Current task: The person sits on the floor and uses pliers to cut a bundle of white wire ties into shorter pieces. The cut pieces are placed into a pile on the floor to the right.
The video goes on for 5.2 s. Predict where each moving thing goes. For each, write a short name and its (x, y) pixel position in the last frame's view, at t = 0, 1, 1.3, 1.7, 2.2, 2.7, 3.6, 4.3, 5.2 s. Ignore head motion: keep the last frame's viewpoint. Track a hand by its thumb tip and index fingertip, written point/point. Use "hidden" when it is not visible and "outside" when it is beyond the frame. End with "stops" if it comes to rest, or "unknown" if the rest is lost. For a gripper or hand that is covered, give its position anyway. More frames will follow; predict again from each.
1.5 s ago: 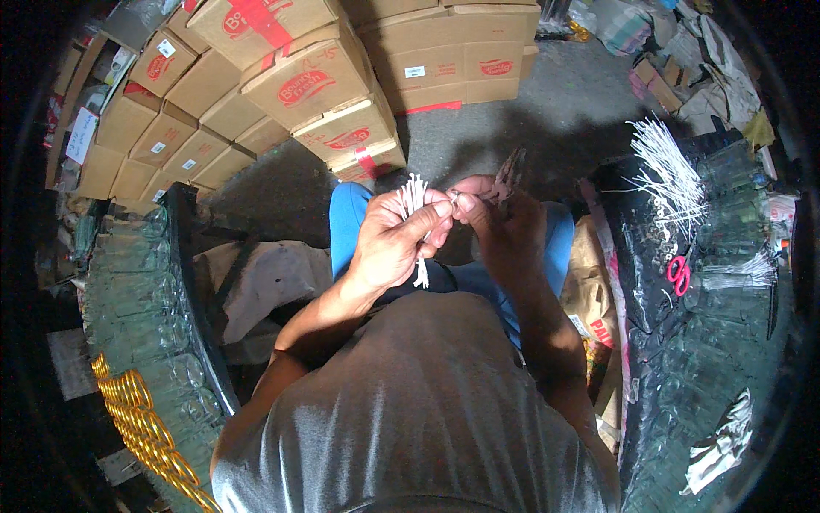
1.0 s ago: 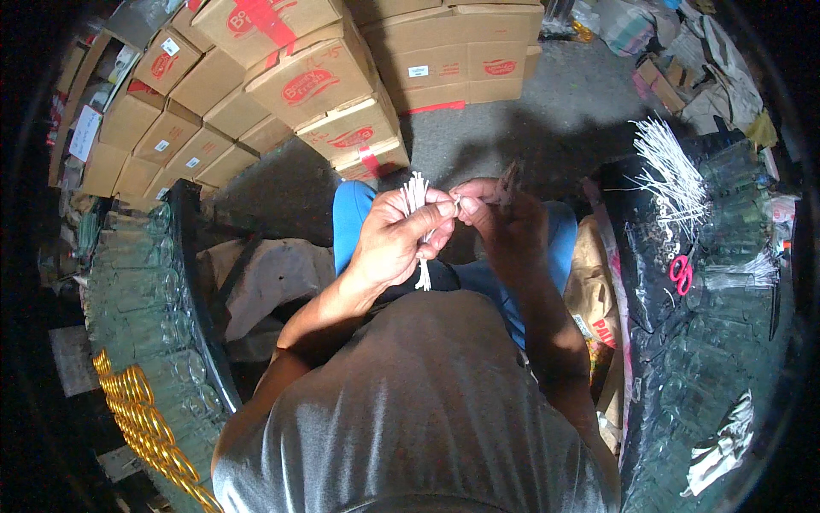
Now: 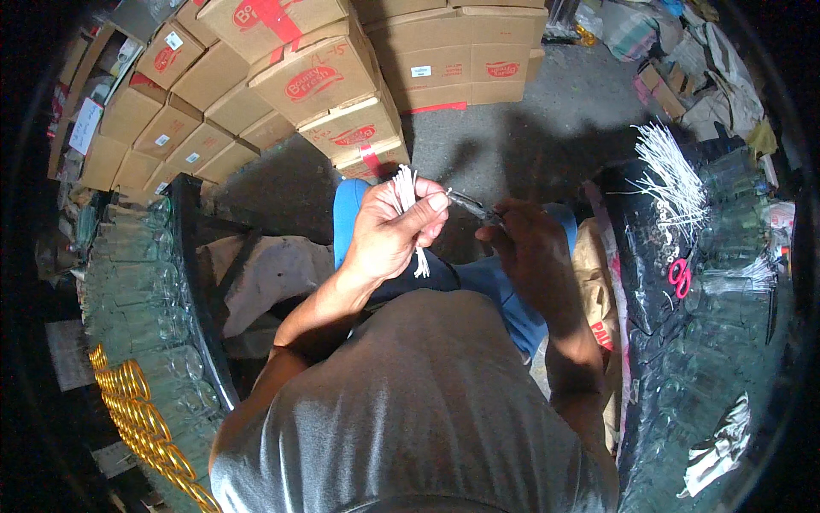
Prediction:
bundle of white wire ties: (409, 205) (421, 211) (420, 206) (439, 219) (446, 229) (451, 228) (446, 215) (437, 217) (421, 211)
metal pliers: (479, 210) (481, 219) (523, 211) (626, 178) (668, 201) (658, 201) (620, 185) (504, 188) (503, 178)
left hand: (439, 198)/(441, 197) (451, 205)/(455, 203) (455, 204)/(457, 204) (465, 227)/(466, 229) (459, 227)/(466, 223) (462, 232)/(467, 222) (460, 214)/(467, 207) (459, 209)/(463, 210) (448, 204)/(456, 207)
right hand: (483, 233)/(503, 220) (471, 241)/(494, 212) (492, 238)/(503, 208) (603, 191)/(604, 188) (666, 213)/(675, 210) (660, 222)/(667, 211) (591, 190)/(587, 190) (478, 194)/(481, 191) (467, 196)/(460, 193)

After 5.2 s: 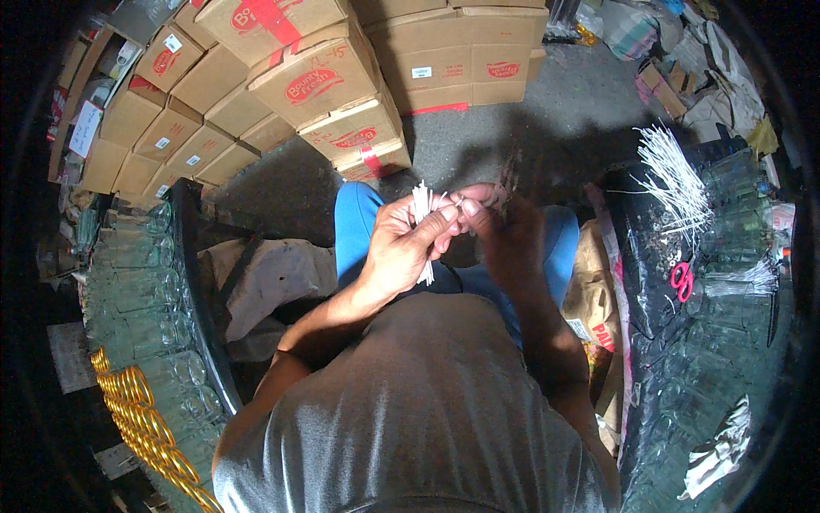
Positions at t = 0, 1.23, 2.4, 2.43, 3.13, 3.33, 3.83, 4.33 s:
bundle of white wire ties: (423, 217) (411, 212) (447, 234) (449, 231) (454, 232) (452, 228) (446, 222) (453, 225)
metal pliers: (505, 183) (478, 212) (511, 210) (522, 203) (662, 209) (662, 202) (675, 214) (695, 223)
left hand: (450, 210)/(458, 213) (440, 198)/(446, 201) (468, 240)/(468, 248) (469, 239)/(469, 247) (466, 232)/(466, 230) (463, 233)/(466, 230) (464, 219)/(466, 215) (472, 220)/(473, 224)
right hand: (469, 201)/(462, 198) (482, 233)/(503, 222) (495, 231)/(499, 218) (501, 226)/(506, 212) (663, 229)/(670, 224) (662, 223)/(669, 218) (670, 233)/(681, 221) (678, 231)/(685, 227)

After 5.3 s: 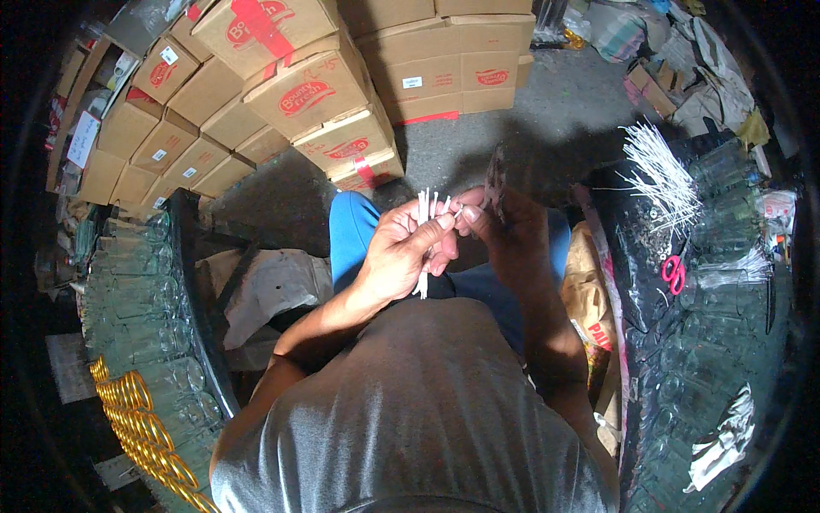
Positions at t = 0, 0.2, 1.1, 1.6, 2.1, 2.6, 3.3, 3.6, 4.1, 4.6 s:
bundle of white wire ties: (424, 224) (423, 224) (414, 225) (414, 224) (432, 251) (432, 255) (406, 223) (395, 221) stops
metal pliers: (495, 182) (491, 187) (480, 213) (494, 202) (476, 205) (471, 203) (502, 189) (497, 189) (491, 193) (487, 203)
left hand: (448, 215)/(461, 219) (447, 217)/(460, 223) (440, 215)/(445, 222) (442, 218)/(447, 219) (436, 238)/(439, 224) (427, 247)/(433, 221) (432, 215)/(434, 213) (422, 210)/(430, 211) stops
right hand: (467, 209)/(461, 205) (463, 210)/(459, 206) (460, 217)/(462, 206) (469, 216)/(467, 210) (464, 221)/(475, 216) (456, 221)/(469, 221) (467, 207)/(467, 200) (450, 208)/(446, 199) (444, 201)/(441, 198) (444, 202)/(440, 199)

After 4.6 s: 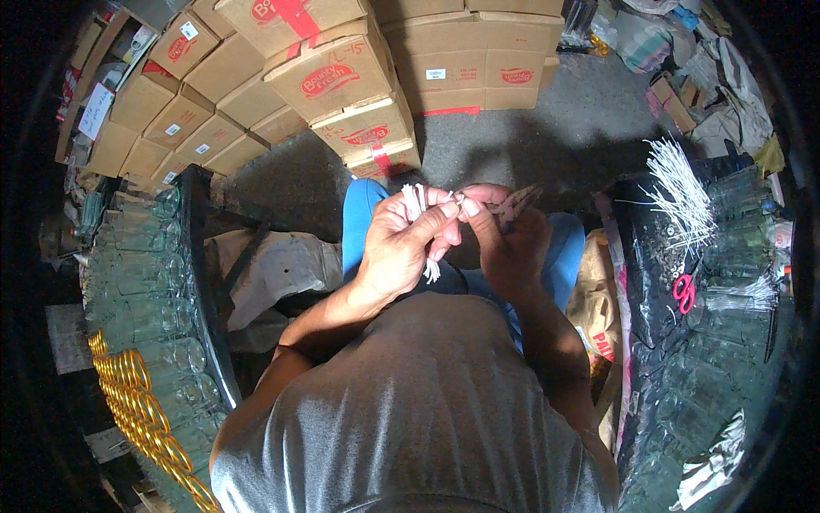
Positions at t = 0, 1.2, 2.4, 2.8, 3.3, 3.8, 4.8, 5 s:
bundle of white wire ties: (418, 214) (411, 202) (405, 212) (412, 210) (408, 206) (440, 222) (454, 226) (451, 220)
metal pliers: (514, 205) (494, 203) (472, 215) (473, 219) (515, 209) (615, 191) (668, 222) (633, 206)
left hand: (451, 203)/(462, 210) (433, 189)/(439, 189) (438, 197)/(445, 199) (445, 198)/(451, 199) (439, 195)/(447, 194) (463, 223)/(467, 229) (474, 224)/(475, 221) (473, 222)/(478, 219)
right hand: (471, 200)/(466, 197) (491, 226)/(497, 206) (473, 246)/(494, 218) (461, 239)/(475, 222) (488, 231)/(494, 216) (584, 200)/(588, 190) (661, 236)/(668, 225) (597, 222)/(605, 207)

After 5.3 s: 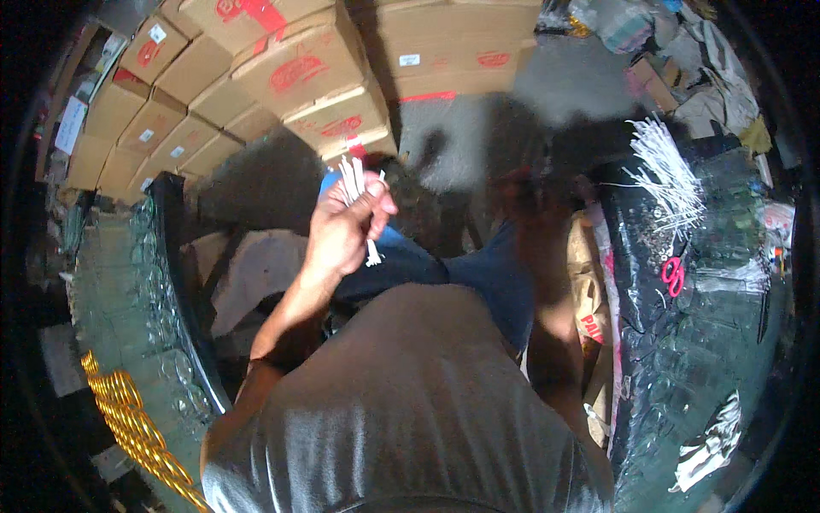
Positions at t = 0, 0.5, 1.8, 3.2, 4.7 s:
bundle of white wire ties: (357, 195) (322, 188) (355, 176) (434, 150) (453, 130)
metal pliers: (538, 186) (565, 190) (655, 215) (560, 123) (559, 153)
left hand: (379, 185)/(384, 185) (341, 173)/(345, 168) (378, 169)/(381, 166) (481, 148)/(491, 157) (497, 135)/(506, 144)
right hand: (513, 189)/(515, 180) (527, 199)/(526, 194) (657, 239)/(667, 233) (509, 139)/(497, 131) (519, 140)/(518, 130)

